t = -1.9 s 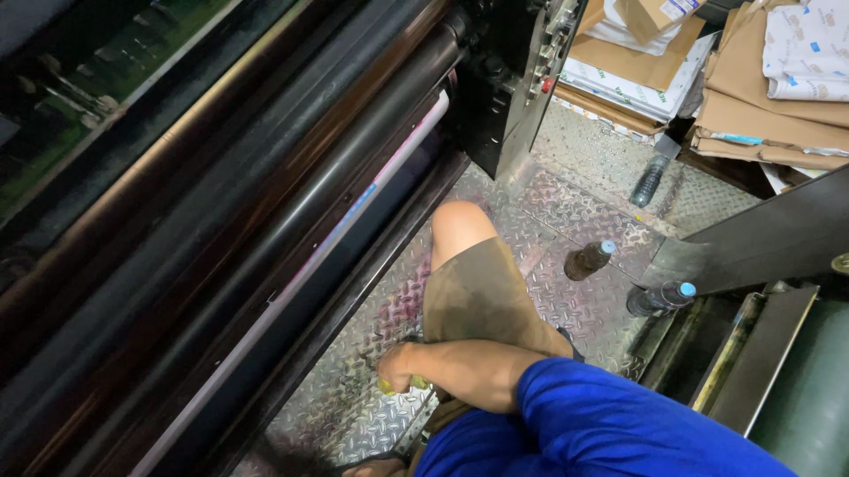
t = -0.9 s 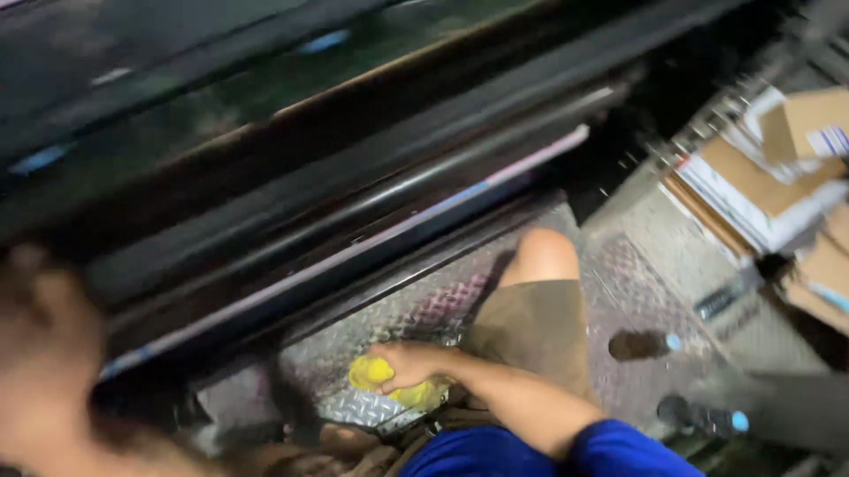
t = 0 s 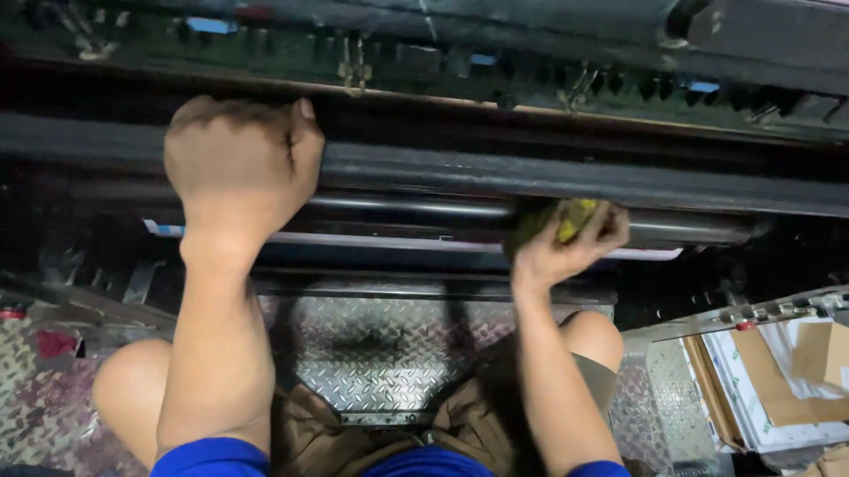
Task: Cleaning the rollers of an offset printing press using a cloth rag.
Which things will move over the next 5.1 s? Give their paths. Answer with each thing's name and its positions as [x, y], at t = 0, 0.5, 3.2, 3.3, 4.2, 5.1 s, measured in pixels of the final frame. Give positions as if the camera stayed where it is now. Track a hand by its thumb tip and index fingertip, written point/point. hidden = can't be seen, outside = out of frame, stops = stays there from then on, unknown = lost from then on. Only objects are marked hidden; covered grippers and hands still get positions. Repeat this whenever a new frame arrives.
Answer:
yellow cloth rag: [557, 221] [532, 209] [373, 209] [338, 206] [491, 220] [402, 207]
left hand: [295, 102]/[273, 147] [283, 92]/[267, 133] [311, 99]/[296, 140] [313, 94]/[294, 137] [310, 103]/[299, 130] [317, 105]/[301, 133]
right hand: [560, 207]/[604, 196] [529, 228]/[540, 197] [375, 259]/[379, 201] [354, 226]/[343, 205] [465, 247]/[484, 209] [375, 208]/[368, 194]

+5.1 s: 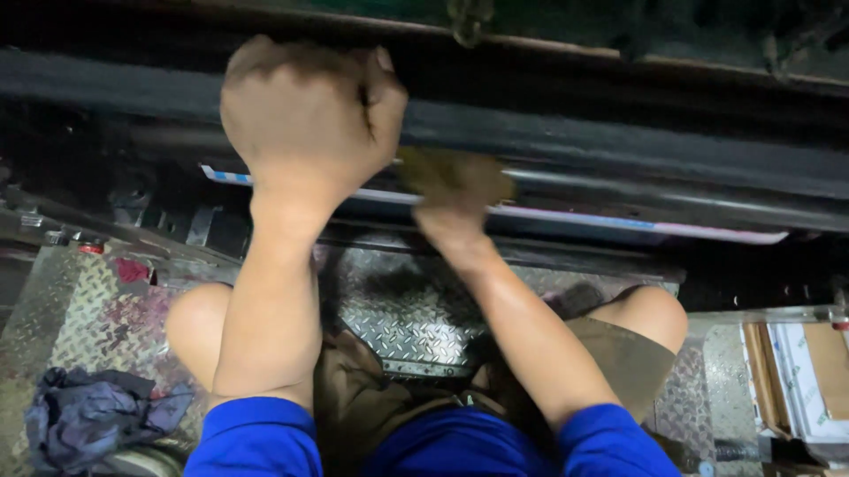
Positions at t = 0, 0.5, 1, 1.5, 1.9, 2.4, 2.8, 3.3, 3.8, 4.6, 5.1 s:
yellow cloth rag: [448, 174] [594, 209] [512, 189] [421, 169] [476, 181] [561, 195] [439, 177] [478, 170] [650, 199] [592, 187] [792, 222]
left hand: [371, 53]/[351, 85] [376, 61]/[349, 102] [366, 66]/[345, 100] [371, 63]/[348, 93] [362, 65]/[344, 99] [361, 60]/[345, 102] [359, 70]/[347, 99] [347, 57]/[330, 94] [344, 61]/[329, 90] [316, 56]/[303, 78] [298, 48]/[281, 79]
right hand: [420, 173]/[414, 158] [583, 205]/[633, 196] [494, 192]/[495, 177] [416, 163]/[422, 174] [483, 178]/[486, 182] [546, 200]/[570, 187] [441, 194]/[432, 172] [482, 177]/[481, 167] [660, 199]/[684, 193] [581, 190]/[613, 184] [745, 219]/[800, 212]

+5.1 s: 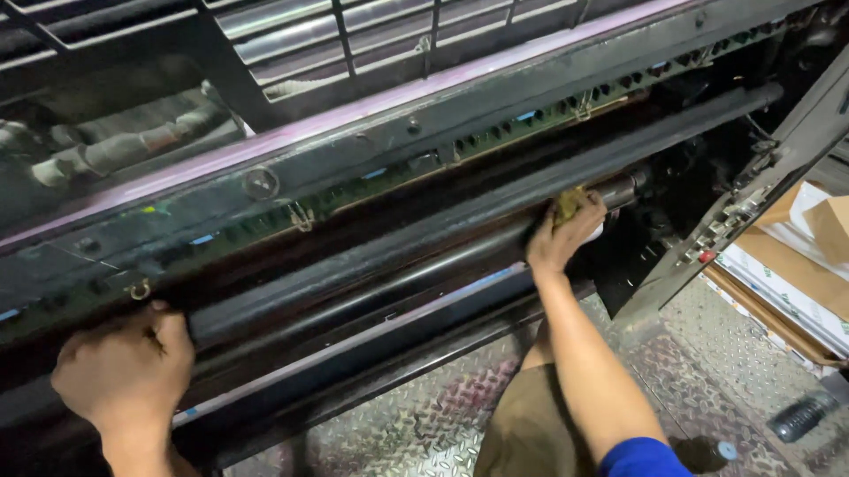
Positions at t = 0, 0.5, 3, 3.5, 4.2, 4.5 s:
yellow cloth rag: [569, 205] [527, 225] [151, 361] [371, 311] [345, 285] hidden
left hand: [144, 308]/[143, 335] [148, 317]/[151, 340] [214, 287]/[232, 310] [228, 287]/[234, 302] [213, 283]/[218, 293] [219, 293]/[221, 310]
right hand: [546, 219]/[566, 198] [518, 221]/[530, 219] [199, 369]/[162, 359] [122, 394]/[128, 389] [346, 294]/[353, 271] [455, 255]/[473, 237]

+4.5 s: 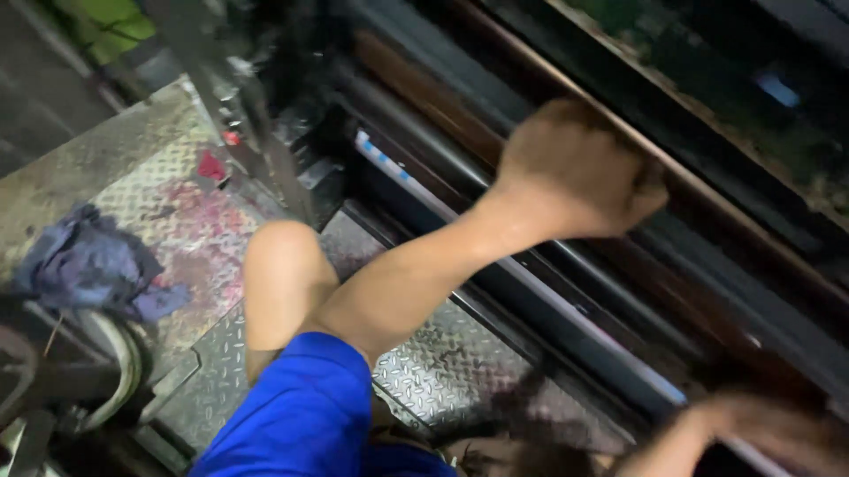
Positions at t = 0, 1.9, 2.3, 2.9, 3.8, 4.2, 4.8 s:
yellow cloth rag: hidden [680, 294] [666, 299] [660, 297] [627, 304] [723, 369] [635, 311]
left hand: [657, 176]/[613, 181] [620, 147]/[587, 158] [623, 152]/[587, 164] [618, 162]/[587, 171] [631, 197]/[593, 188] stops
right hand: [712, 341]/[749, 351] [617, 227]/[649, 217] [614, 294]/[599, 307] [648, 286]/[693, 262] [624, 291]/[648, 278] [699, 353]/[749, 329] [625, 303]/[650, 289]

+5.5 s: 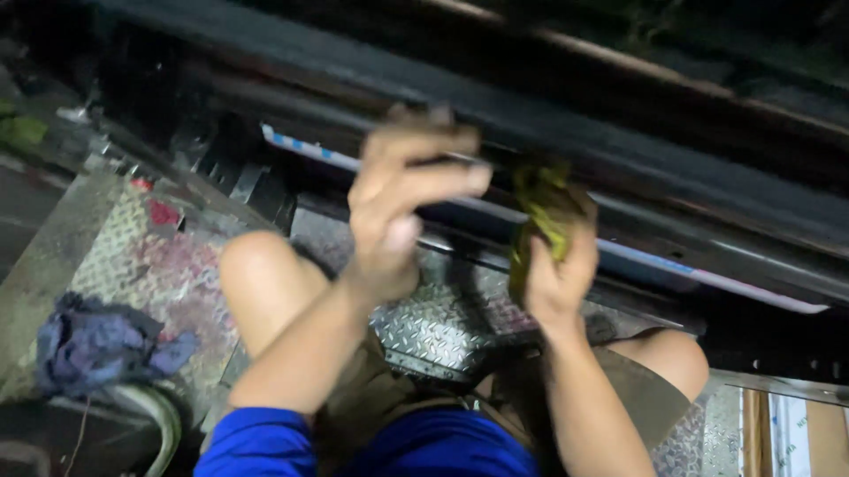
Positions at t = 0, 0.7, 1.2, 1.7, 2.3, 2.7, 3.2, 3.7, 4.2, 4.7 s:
yellow cloth rag: [540, 223] [494, 285] [475, 296] [460, 282] [468, 265] [449, 223] [425, 211] stops
left hand: [424, 204]/[487, 159] [496, 298]/[500, 272] [498, 317]/[485, 279] [466, 287]/[457, 273] [465, 286]/[450, 264] [441, 237]/[412, 158] [426, 227]/[393, 159] stops
right hand: [535, 236]/[549, 199] [496, 260]/[497, 277] unknown

